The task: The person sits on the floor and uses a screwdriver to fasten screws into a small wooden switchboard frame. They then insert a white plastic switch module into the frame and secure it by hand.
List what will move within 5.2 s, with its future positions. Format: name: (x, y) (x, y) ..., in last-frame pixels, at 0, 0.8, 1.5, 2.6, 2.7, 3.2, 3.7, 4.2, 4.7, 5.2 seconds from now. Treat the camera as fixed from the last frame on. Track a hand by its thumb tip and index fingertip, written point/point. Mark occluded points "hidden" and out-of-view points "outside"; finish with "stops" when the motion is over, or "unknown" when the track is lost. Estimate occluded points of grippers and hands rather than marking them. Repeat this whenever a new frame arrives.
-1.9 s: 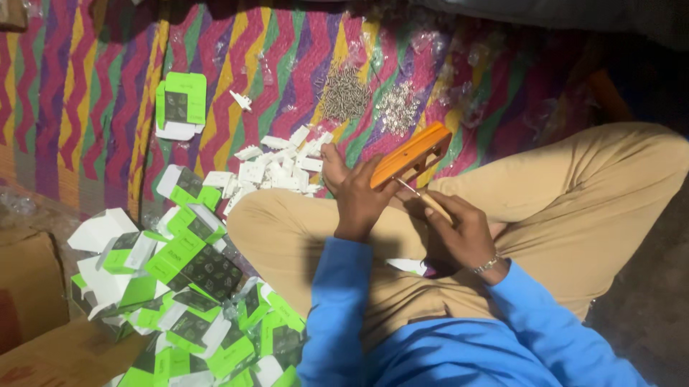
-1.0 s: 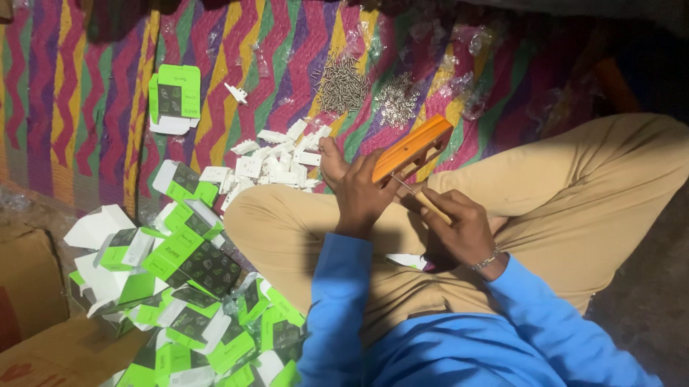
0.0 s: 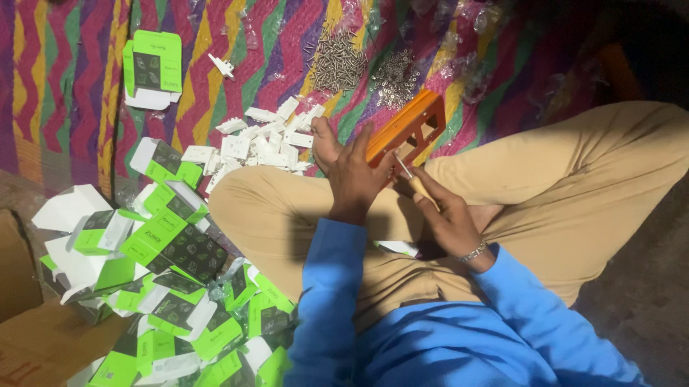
wooden-handled screwdriver: (416, 184) (411, 185) (415, 190) (433, 171) (437, 170) (423, 157) (431, 183) (425, 185) (415, 173) (417, 165)
left hand: (393, 153)/(368, 122) (396, 156)/(373, 128) (391, 172)/(372, 137) (404, 170)/(375, 134) (405, 170)/(378, 135) (406, 163)/(385, 130) (400, 158)/(386, 131) stops
right hand: (416, 199)/(412, 170) (414, 198)/(407, 173) (415, 204)/(403, 173) (445, 184)/(425, 157) (446, 180)/(431, 158) (448, 169)/(430, 150) (437, 192)/(435, 172) (429, 191)/(425, 172) (429, 195)/(423, 172) (434, 187)/(419, 165)

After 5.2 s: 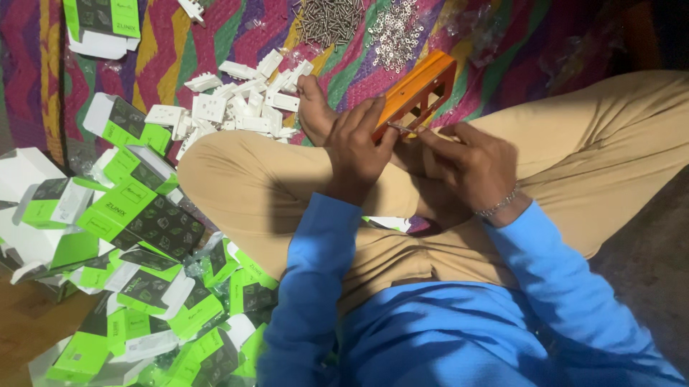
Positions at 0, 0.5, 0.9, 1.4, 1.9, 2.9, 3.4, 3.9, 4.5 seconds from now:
orange wooden switchboard box: (415, 87) (409, 84) (408, 84) (411, 83) (410, 83) (407, 68) (402, 61) stops
red-brown faceplate with cutouts: (424, 101) (424, 94) (421, 99) (420, 99) (419, 100) (423, 80) (421, 69) (427, 63) (427, 65)
wooden-handled screwdriver: (416, 132) (416, 126) (428, 135) (433, 134) (434, 134) hidden hidden hidden (399, 41)
left hand: (393, 128)/(379, 95) (399, 129)/(401, 107) (388, 128)/(394, 107) (391, 128)/(382, 90) (392, 131)/(389, 99) (371, 96)/(370, 85) (373, 80)/(372, 69) stops
right hand: (433, 158)/(418, 132) (427, 142)/(419, 118) (449, 133)/(443, 122) (452, 133)/(452, 129) (448, 140)/(456, 128) (380, 104)/(387, 105) (380, 88)/(379, 95) (375, 100)/(382, 91) (381, 87)/(388, 92)

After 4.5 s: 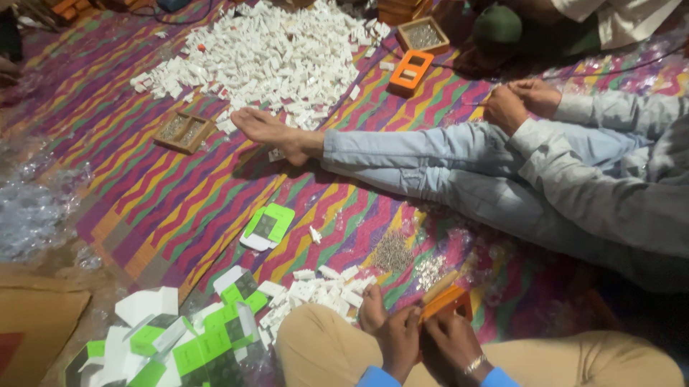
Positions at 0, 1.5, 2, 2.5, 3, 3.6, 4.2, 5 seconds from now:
orange wooden switchboard box: (442, 300) (445, 304) (446, 303) (445, 303) (447, 311) (444, 313) (439, 308) (447, 332)
red-brown faceplate with cutouts: (458, 307) (459, 310) (460, 310) (458, 310) (449, 331) (447, 335) (440, 336) (448, 343)
right hand: (424, 315)/(429, 320) (431, 325)/(431, 324) (427, 323)/(434, 325) (428, 331)/(433, 326) (472, 356)/(477, 349) (582, 292)/(606, 276) (451, 320)/(452, 298) (479, 329)/(477, 296)

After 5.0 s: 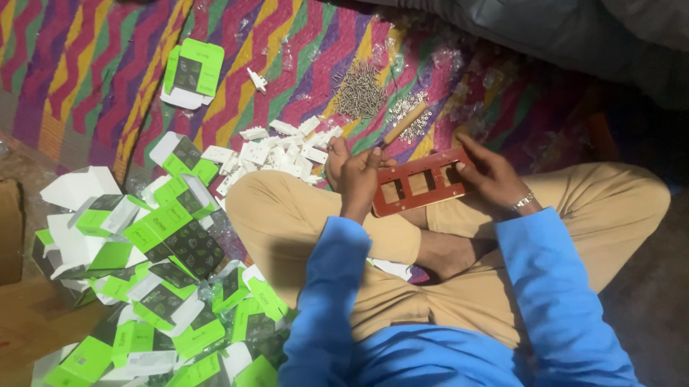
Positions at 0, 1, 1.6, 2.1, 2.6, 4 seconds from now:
orange wooden switchboard box: (420, 172) (422, 176) (420, 180) (467, 167) (533, 120) (472, 147)
red-brown faceplate with cutouts: (420, 183) (422, 187) (421, 189) (465, 185) (553, 143) (460, 144)
wooden-handled screwdriver: (402, 127) (404, 132) (411, 137) (380, 122) hidden hidden
left hand: (381, 142)/(392, 152) (382, 150)/(390, 160) (387, 156)/(393, 164) (371, 148)/(379, 152) (449, 179)/(443, 179) (244, 107)/(233, 93)
right hand: (454, 166)/(457, 129) (459, 163)/(450, 147) (453, 145)/(444, 146) (534, 167)/(538, 151) (636, 133)/(608, 111) (479, 112)/(475, 106)

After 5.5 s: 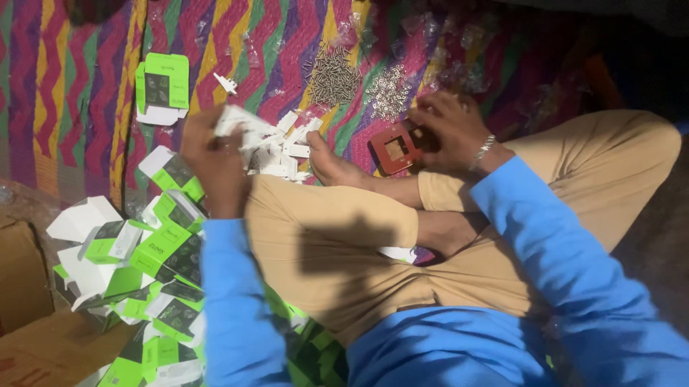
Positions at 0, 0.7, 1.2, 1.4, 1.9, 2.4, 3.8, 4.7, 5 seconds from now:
red-brown faceplate with cutouts: (399, 147) (399, 147) (399, 147) (399, 147) (399, 147) (399, 147) (399, 147) (399, 147) (424, 128)
white plastic socket module: (237, 124) (386, 149) (397, 148) (398, 148) (400, 155) (402, 151) (412, 147) (406, 151) (401, 151)
left hand: (241, 130)/(224, 111) (385, 146)/(384, 129) (402, 162)/(392, 130) (408, 167)/(392, 129) (400, 152)/(393, 136) (399, 142)/(396, 128) (405, 168)/(394, 136) (408, 147)/(398, 135) (399, 147)/(391, 133)
right hand: (419, 155)/(411, 108) (404, 153)/(400, 121) (413, 147)/(411, 139) (411, 152)/(412, 141) (399, 148)/(391, 124) (402, 158)/(399, 161) (326, 79)/(322, 72) (414, 147)/(411, 143) (426, 142)/(423, 140)

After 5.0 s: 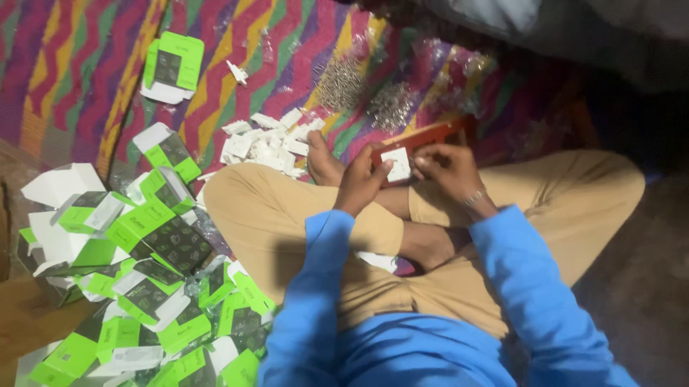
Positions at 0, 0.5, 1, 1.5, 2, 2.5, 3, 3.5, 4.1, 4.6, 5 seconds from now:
red-brown faceplate with cutouts: (422, 142) (388, 188) (395, 197) (405, 202) (411, 194) (414, 194) (402, 201) (397, 201) (397, 202) (410, 222) (373, 276)
white plastic socket module: (395, 164) (376, 208) (380, 196) (389, 195) (387, 197) (386, 193) (393, 202) (394, 203) (396, 203) (396, 206) (396, 242)
left hand: (393, 160)/(388, 146) (372, 201)/(374, 181) (372, 185)/(379, 177) (397, 216)/(386, 174) (400, 206)/(382, 180) (398, 189)/(376, 159) (403, 196)/(392, 182) (403, 195)/(391, 182) (403, 201)/(391, 180) (400, 199)/(395, 180) (392, 232)/(394, 215)
right hand: (419, 159)/(417, 157) (425, 150)/(432, 150) (434, 169)/(445, 161) (455, 177)/(463, 177) (452, 174)/(458, 174) (464, 173)/(467, 176) (420, 190)/(420, 183) (406, 193)/(406, 183) (405, 197)/(413, 183) (414, 188)/(405, 185) (386, 96)/(386, 88)

